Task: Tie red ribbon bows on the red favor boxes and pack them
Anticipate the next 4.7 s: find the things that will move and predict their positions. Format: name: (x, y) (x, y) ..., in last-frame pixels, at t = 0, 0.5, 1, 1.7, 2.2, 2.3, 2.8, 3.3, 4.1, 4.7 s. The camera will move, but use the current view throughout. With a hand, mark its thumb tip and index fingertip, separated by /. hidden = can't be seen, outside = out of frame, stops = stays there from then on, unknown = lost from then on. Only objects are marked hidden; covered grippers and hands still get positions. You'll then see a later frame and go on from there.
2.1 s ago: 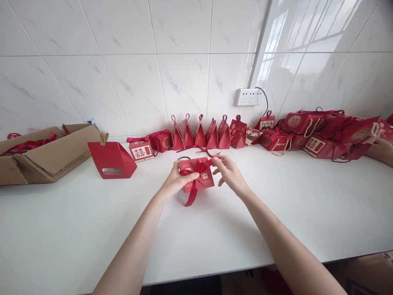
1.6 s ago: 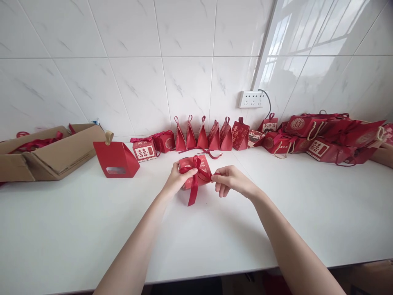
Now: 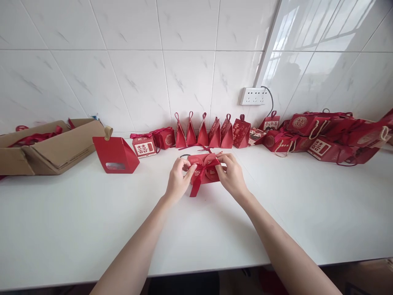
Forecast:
red favor box with red ribbon bow: (203, 169) (203, 168) (203, 169) (203, 169) (200, 167) (199, 167) (199, 168) (196, 167) stops
left hand: (194, 165)/(189, 170) (193, 165)/(189, 171) (192, 165)/(188, 172) (192, 166)/(187, 173) (187, 162)/(184, 171) (186, 162)/(184, 170) (185, 161)/(183, 170) (183, 160)/(181, 171) (197, 167)/(186, 157) (197, 166)/(184, 157)
right hand: (217, 163)/(214, 163) (221, 164)/(221, 169) (219, 162)/(220, 172) (215, 160)/(212, 168) (214, 158)/(212, 169) (214, 159)/(213, 170) (206, 165)/(210, 169) (205, 167)/(212, 174) (202, 179)/(208, 175) (201, 187)/(211, 181)

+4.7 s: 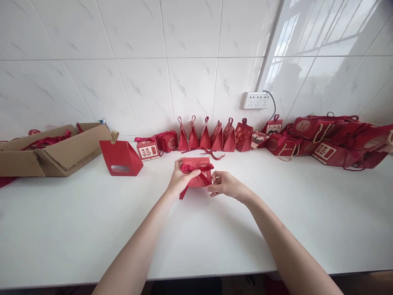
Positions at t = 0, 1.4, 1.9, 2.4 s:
red favor box with red ribbon bow: (196, 172) (200, 173) (198, 172) (216, 176)
left hand: (200, 169)/(187, 160) (194, 162)/(191, 161) (186, 158)/(188, 158) (206, 166)/(204, 166)
right hand: (204, 190)/(214, 184) (202, 183)/(209, 155) (199, 190)/(208, 154) (213, 202)/(236, 160)

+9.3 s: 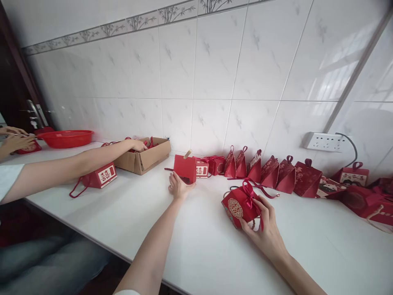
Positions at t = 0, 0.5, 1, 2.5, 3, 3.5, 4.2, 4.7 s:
red favor box with red ribbon bow: (241, 206) (254, 204) (255, 204) (263, 201) (283, 198) stops
red window box with gold loop: (185, 169) (192, 170) (195, 172) (242, 197) (274, 229) (279, 232) (279, 235) (280, 236)
left hand: (195, 183)/(174, 170) (191, 182)/(176, 172) (190, 178)/(183, 176) (244, 167)/(233, 177) (278, 198)/(265, 208) (264, 200)/(265, 206) (267, 201)/(266, 208) (268, 203)/(268, 208)
right hand: (242, 216)/(252, 197) (251, 210)/(261, 195) (252, 208)/(260, 195) (255, 205)/(264, 193) (290, 201)/(280, 196) (272, 212)/(274, 208) (275, 212)/(273, 212) (274, 212)/(273, 214)

